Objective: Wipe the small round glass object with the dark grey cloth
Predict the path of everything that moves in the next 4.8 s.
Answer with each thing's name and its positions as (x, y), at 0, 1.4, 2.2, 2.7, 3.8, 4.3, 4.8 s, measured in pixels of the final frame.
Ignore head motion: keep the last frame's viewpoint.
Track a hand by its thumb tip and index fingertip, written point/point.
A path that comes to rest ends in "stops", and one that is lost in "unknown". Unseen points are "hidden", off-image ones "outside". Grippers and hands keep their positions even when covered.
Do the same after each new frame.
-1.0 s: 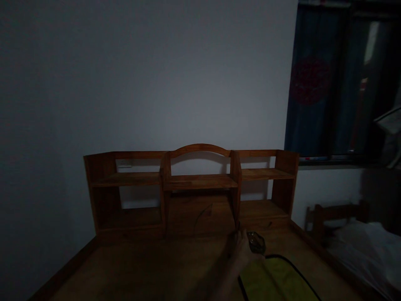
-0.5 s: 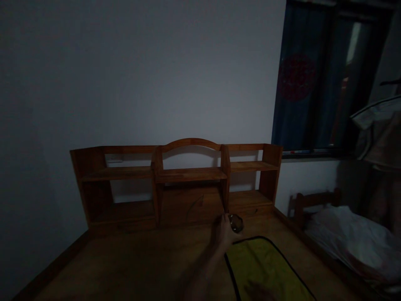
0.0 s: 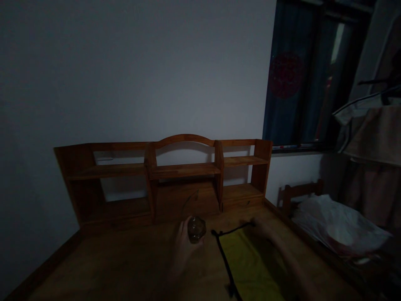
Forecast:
small round glass dish: (197, 229) (178, 240) (179, 241) (178, 240) (180, 241) (182, 240) (176, 238)
left hand: (200, 236)/(192, 217) (184, 245)/(178, 225) (179, 248)/(179, 224) (181, 246)/(178, 225) (182, 250)/(180, 224) (183, 250)/(182, 225) (184, 245)/(174, 223)

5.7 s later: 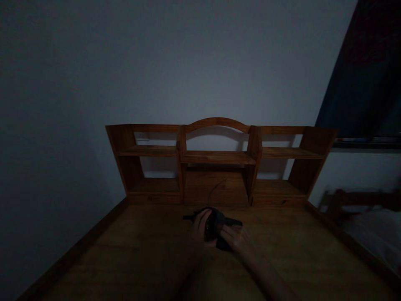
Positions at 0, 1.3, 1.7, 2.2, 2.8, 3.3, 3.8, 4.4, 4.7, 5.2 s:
dark grey and yellow cloth: (225, 229) (227, 243) (225, 245) (222, 241) (228, 250) (228, 251) (226, 251) (229, 251) (228, 256) (230, 258)
left hand: (213, 236)/(211, 212) (213, 228)/(202, 208) (211, 228)/(203, 209) (208, 229)/(208, 214) (206, 226)/(209, 211) (208, 226)/(210, 211) (212, 230)/(211, 212) (211, 232)/(206, 207) (217, 238)/(210, 211) (217, 237)/(212, 211)
right hand: (223, 235)/(218, 232) (232, 228)/(224, 217) (229, 232)/(219, 221) (221, 243)/(206, 227) (214, 241)/(207, 234) (211, 235)/(213, 236) (218, 232)/(220, 233) (222, 226)/(218, 225) (217, 231)/(216, 230) (219, 238)/(220, 230)

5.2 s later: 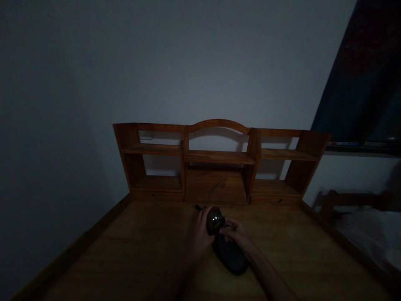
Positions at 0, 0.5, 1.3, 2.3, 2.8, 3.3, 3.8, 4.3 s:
left hand: (218, 230)/(213, 207) (215, 227)/(219, 210) (224, 237)/(212, 206) (216, 232)/(217, 209) (224, 235)/(211, 209) (222, 234)/(213, 208) (217, 230)/(225, 216) (219, 233)/(211, 210)
right hand: (219, 232)/(220, 224) (221, 230)/(220, 223) (226, 223)/(223, 221) (225, 225)/(223, 223) (228, 222)/(225, 222) (225, 225)/(224, 222) stops

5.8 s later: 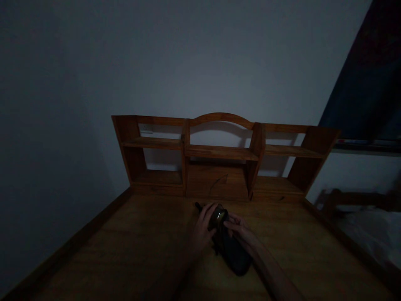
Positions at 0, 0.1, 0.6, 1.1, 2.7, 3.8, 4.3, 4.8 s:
small round glass dish: (217, 217) (218, 218) (216, 220) (208, 216) (210, 218) stops
dark grey and yellow cloth: (232, 248) (233, 249) (233, 251) (224, 253) (222, 256) (222, 256) (220, 258) (219, 260)
left hand: (214, 228)/(219, 205) (214, 227)/(223, 208) (216, 227)/(217, 207) (212, 217)/(206, 203) (206, 215)/(208, 205) (204, 214)/(208, 205) (209, 214)/(211, 205) (205, 218)/(208, 205)
right hand: (225, 224)/(222, 215) (226, 222)/(223, 216) (222, 226)/(220, 219) (219, 231)/(211, 218) (216, 236)/(209, 221) (218, 236)/(209, 224) (222, 234)/(212, 225) (216, 235)/(212, 224)

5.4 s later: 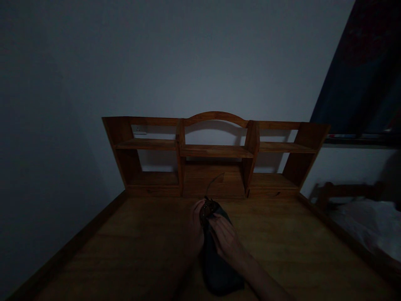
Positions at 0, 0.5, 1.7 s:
dark grey and yellow cloth: (219, 256) (225, 244) (223, 244)
left hand: (203, 215)/(203, 202) (217, 225)/(207, 204) (222, 226)/(207, 205)
right hand: (219, 232)/(208, 219) (224, 224)/(213, 216) (223, 224)/(215, 213)

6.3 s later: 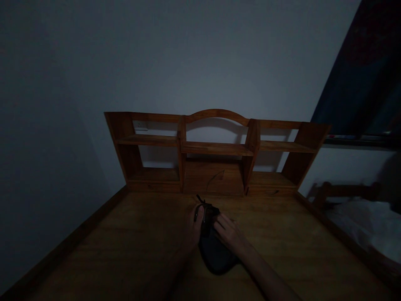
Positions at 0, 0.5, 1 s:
dark grey and yellow cloth: (217, 246) (219, 236) (216, 238)
right hand: (215, 228)/(211, 225) (222, 219)/(213, 210) (214, 233)/(203, 217)

